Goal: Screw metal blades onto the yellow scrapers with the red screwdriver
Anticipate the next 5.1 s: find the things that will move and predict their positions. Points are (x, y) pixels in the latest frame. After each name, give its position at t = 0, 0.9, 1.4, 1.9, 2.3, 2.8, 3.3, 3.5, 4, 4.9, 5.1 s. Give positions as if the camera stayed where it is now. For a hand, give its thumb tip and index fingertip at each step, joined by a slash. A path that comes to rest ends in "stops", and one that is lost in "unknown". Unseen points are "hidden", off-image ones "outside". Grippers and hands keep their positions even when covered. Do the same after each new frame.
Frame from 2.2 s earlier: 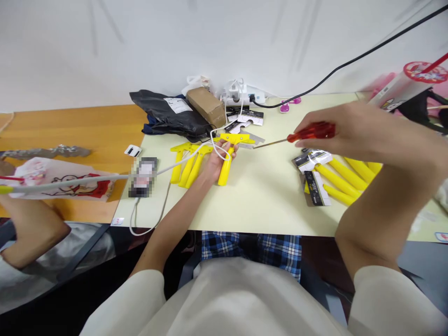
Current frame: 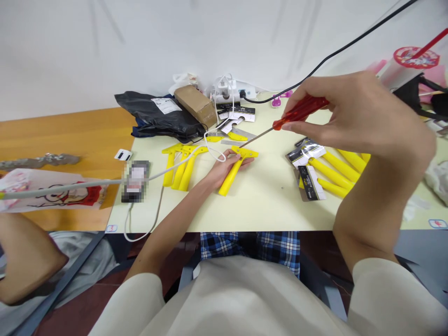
red-handled screwdriver: (288, 118) (282, 120) (277, 117) (266, 119) (258, 120) (256, 120) (251, 120) (243, 116) (238, 111) stops
right hand: (287, 127)/(292, 122) (278, 129)/(280, 124) (270, 123)/(270, 111) (260, 133)/(251, 119) (251, 132)/(249, 114) (251, 133)/(243, 117) (247, 131)/(234, 112) (238, 127)/(219, 111) (231, 124)/(221, 106) (230, 126)/(217, 96) (233, 127)/(215, 92)

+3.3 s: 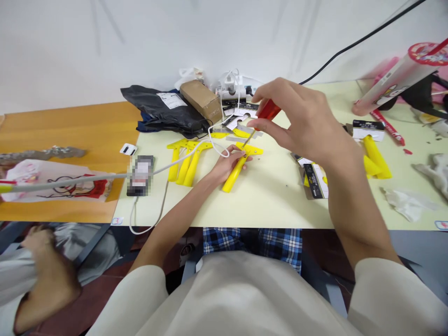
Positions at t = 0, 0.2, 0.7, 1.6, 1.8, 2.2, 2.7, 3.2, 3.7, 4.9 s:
red-handled screwdriver: (263, 115) (256, 109) (251, 105) (253, 103) (252, 105) (253, 103) (250, 101) (252, 102) (247, 108) (272, 92)
right hand: (258, 126)/(246, 107) (249, 121)/(232, 104) (242, 118)/(233, 99) (241, 120)/(230, 89) (244, 122)/(228, 85) (245, 115)/(230, 94) (242, 117)/(227, 81) (248, 114)/(227, 78) (242, 126)/(223, 90) (271, 107)/(255, 66)

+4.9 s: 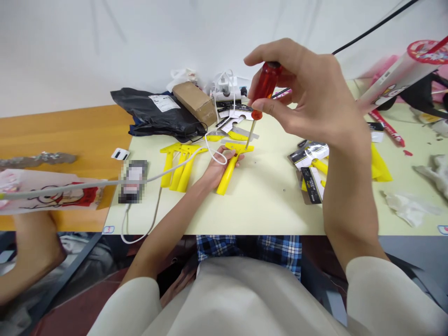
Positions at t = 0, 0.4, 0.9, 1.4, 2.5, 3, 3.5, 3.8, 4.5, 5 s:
red-handled screwdriver: (262, 95) (259, 98) (267, 90) (262, 96) hidden (254, 108) (255, 103) (252, 105) (255, 107) (259, 112)
right hand: (262, 111)/(242, 67) (259, 113)/(240, 76) (263, 104)/(248, 57) (258, 105)/(241, 71) unknown

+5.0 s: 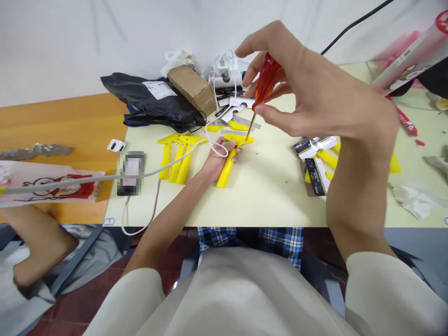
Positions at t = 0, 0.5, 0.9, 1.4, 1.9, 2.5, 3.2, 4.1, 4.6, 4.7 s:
red-handled screwdriver: (263, 91) (267, 88) (268, 83) (260, 86) (258, 82) (256, 79) (251, 85) (286, 80) outside (406, 189)
yellow scraper: (230, 161) (230, 161) (230, 161) (230, 161) (229, 160) (229, 159) (229, 160) (229, 158) (245, 165) (251, 169)
left hand: (239, 144)/(226, 143) (240, 143)/(226, 143) (240, 143)/(226, 142) (238, 144)/(226, 141) (237, 143)/(227, 144) (236, 142)/(226, 142) (236, 143)/(225, 142) (235, 140)/(226, 138) (252, 159)/(239, 146) (258, 168)/(243, 156)
right hand: (263, 113)/(231, 63) (263, 106)/(244, 73) (266, 100)/(242, 58) (254, 103)/(231, 51) (250, 98)/(230, 52) (263, 85)/(226, 19) (252, 92)/(225, 52) (286, 92)/(274, 63) (419, 200)/outside (389, 205)/outside

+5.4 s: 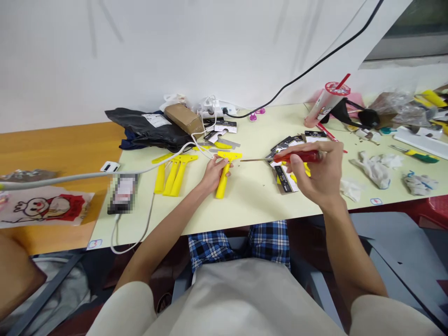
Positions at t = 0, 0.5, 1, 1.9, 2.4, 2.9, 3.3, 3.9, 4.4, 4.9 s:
red-handled screwdriver: (283, 158) (256, 136) (255, 135) (254, 130) (252, 111) (260, 111) (251, 114) (249, 116) (241, 121) (248, 124)
right hand: (289, 161)/(303, 151) (256, 136)/(263, 126) (257, 132)/(265, 124) (253, 126)/(259, 120) (250, 113)/(254, 103) (262, 111)/(263, 102) (251, 112)/(252, 106) (250, 114)/(247, 108) (241, 122)/(236, 117) (244, 128)/(241, 120)

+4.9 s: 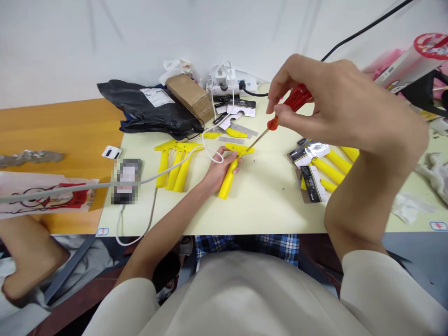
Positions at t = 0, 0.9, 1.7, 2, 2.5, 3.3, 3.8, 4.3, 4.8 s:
red-handled screwdriver: (281, 114) (281, 112) (275, 109) (269, 111) (269, 112) (269, 113) (268, 119) (267, 117) hidden
left hand: (240, 154)/(229, 154) (243, 155)/(234, 155) (244, 159)/(238, 158) (245, 160)/(239, 158) (245, 159)/(239, 158) (248, 160)/(240, 158) (247, 161)/(240, 159) (245, 159)/(239, 158) (244, 157)/(238, 156)
right hand: (274, 120)/(270, 107) (275, 114)/(282, 101) (274, 119)/(270, 97) (268, 119)/(267, 104) (270, 120)/(267, 105) (270, 123)/(266, 109) (265, 124)/(255, 112) (264, 125)/(258, 118) unknown

